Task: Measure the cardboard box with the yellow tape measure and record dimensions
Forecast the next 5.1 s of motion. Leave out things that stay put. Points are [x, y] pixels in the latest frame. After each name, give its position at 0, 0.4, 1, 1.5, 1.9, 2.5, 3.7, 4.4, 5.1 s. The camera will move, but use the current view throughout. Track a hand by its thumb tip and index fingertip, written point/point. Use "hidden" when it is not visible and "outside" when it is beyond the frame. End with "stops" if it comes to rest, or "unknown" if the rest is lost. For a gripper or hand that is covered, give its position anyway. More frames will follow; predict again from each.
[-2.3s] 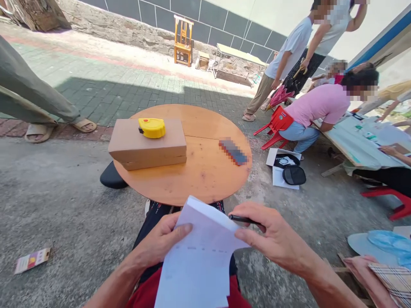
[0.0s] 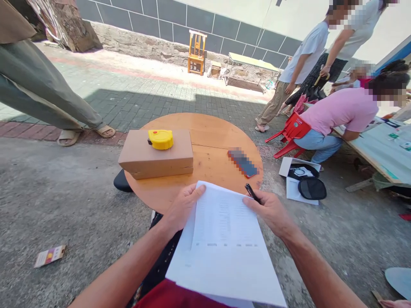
stack of white paper sheets: [223, 246] [225, 195] [225, 186] [226, 185] [224, 183] [223, 182] [228, 189] stops
black pen: [254, 194] [250, 167] [245, 179] [244, 182] [233, 199] [221, 207] [219, 213] [233, 164] [225, 167]
left hand: [209, 186]/[213, 193] [216, 158]/[214, 167] [213, 163]/[212, 157] [212, 206]/[211, 186] [210, 206]/[215, 197] [209, 209]/[214, 201] [233, 171]/[234, 161] [232, 173]/[234, 163] [226, 176]/[219, 162]
right hand: [242, 199]/[243, 205] [243, 169]/[243, 171] [241, 184]/[242, 178] [241, 185]/[239, 184] [235, 200]/[229, 198] [225, 200]/[226, 205] [228, 212]/[220, 207] [238, 167]/[230, 160] [233, 169]/[228, 163]

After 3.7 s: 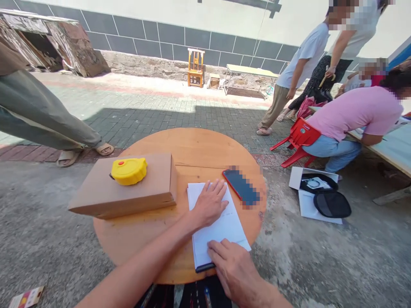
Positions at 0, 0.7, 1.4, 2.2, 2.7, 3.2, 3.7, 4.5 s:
black pen: [206, 267] [225, 188] [216, 191] [214, 186] [202, 183] [213, 182] [239, 215] [243, 179]
left hand: [226, 199]/[228, 187] [225, 203]/[228, 188] [218, 207]/[210, 187] [214, 241]/[212, 214] [202, 280]/[213, 248] [200, 266]/[209, 241] [203, 265]/[209, 237] [214, 249]/[212, 227]
right hand: [218, 265]/[208, 257] [231, 195]/[221, 186] [227, 197]/[222, 187] [222, 190]/[216, 187] [209, 188]/[207, 188] [218, 185]/[216, 184] [241, 216]/[235, 211] [242, 190]/[243, 180]

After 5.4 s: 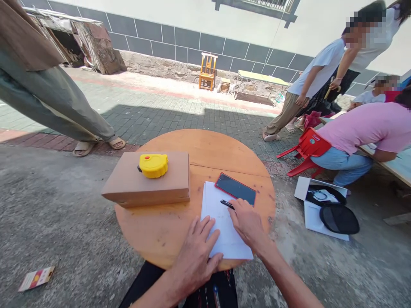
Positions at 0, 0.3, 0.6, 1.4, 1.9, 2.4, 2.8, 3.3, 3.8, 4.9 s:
black pen: [229, 204] [230, 198] [231, 198] [237, 200] stops
brown cardboard box: [148, 179] [148, 179] [148, 179] [148, 179] [156, 200] [152, 204] [162, 208] stops
yellow tape measure: [153, 165] [153, 165] [153, 165] [153, 165] [153, 165] [188, 189] [221, 211] [242, 236] outside [246, 174]
left hand: [218, 253]/[221, 235] [222, 254]/[221, 235] [215, 256]/[218, 229] [106, 200]/[100, 186] [109, 223]/[119, 204] [112, 210]/[130, 191] [124, 230]/[129, 206] [108, 239]/[102, 215] outside [115, 169]/[112, 182]
right hand: [232, 207]/[229, 205] [234, 202]/[232, 197] [235, 205]/[233, 201] [197, 184]/[197, 179] [188, 210]/[200, 185] unknown

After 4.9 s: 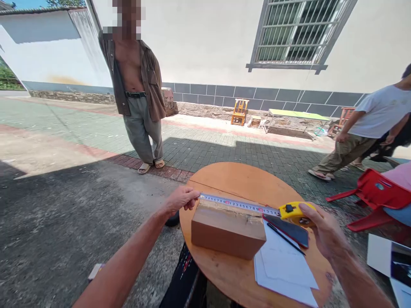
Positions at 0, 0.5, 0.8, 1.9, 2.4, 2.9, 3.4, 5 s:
brown cardboard box: [228, 228] [228, 228] [228, 228] [228, 228] [228, 228] [228, 228] [226, 224] [230, 199]
yellow tape measure: [297, 212] [288, 204] [292, 203] [302, 207] [299, 203] [303, 302] outside hidden
left hand: [201, 192]/[195, 201] [203, 195]/[196, 203] [205, 195]/[197, 204] [208, 196]/[197, 204] [206, 190]/[197, 200] [224, 184]/[218, 193] [197, 209]/[199, 199] [216, 177]/[216, 181]
right hand: [298, 203]/[294, 206] [296, 205]/[293, 207] [296, 206]/[292, 210] [292, 215]/[275, 214] [291, 214]/[275, 210] outside [273, 307]/outside unknown

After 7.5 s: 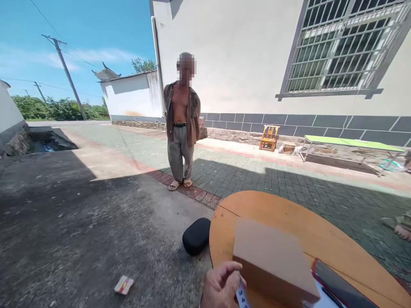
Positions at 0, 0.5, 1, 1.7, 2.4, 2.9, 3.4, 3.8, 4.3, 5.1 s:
black pen: [335, 299] [335, 299] [335, 299] [335, 299] outside outside [394, 301] [389, 279] [368, 305] [342, 297]
brown cardboard box: [273, 259] [273, 259] [258, 239] [245, 230] stops
left hand: [240, 273]/[243, 271] outside/[276, 298] [250, 253]/[259, 245] outside outside outside outside outside outside outside/[318, 304]

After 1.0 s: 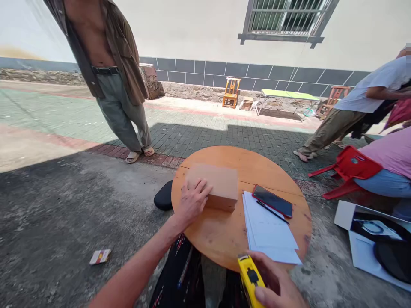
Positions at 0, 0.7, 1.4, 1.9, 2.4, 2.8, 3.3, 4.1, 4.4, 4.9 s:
black pen: [272, 211] [272, 211] [278, 213] [296, 209] [295, 193] [295, 181] [280, 196] [265, 196] [264, 195] [262, 195]
brown cardboard box: [213, 186] [204, 182] stops
left hand: [206, 199]/[214, 190] [208, 254]/[215, 244] [270, 269]/[270, 251] [266, 251]/[268, 241] [273, 247]/[272, 230] [269, 248]/[269, 232] [255, 222]/[260, 219] [254, 220]/[253, 213] stops

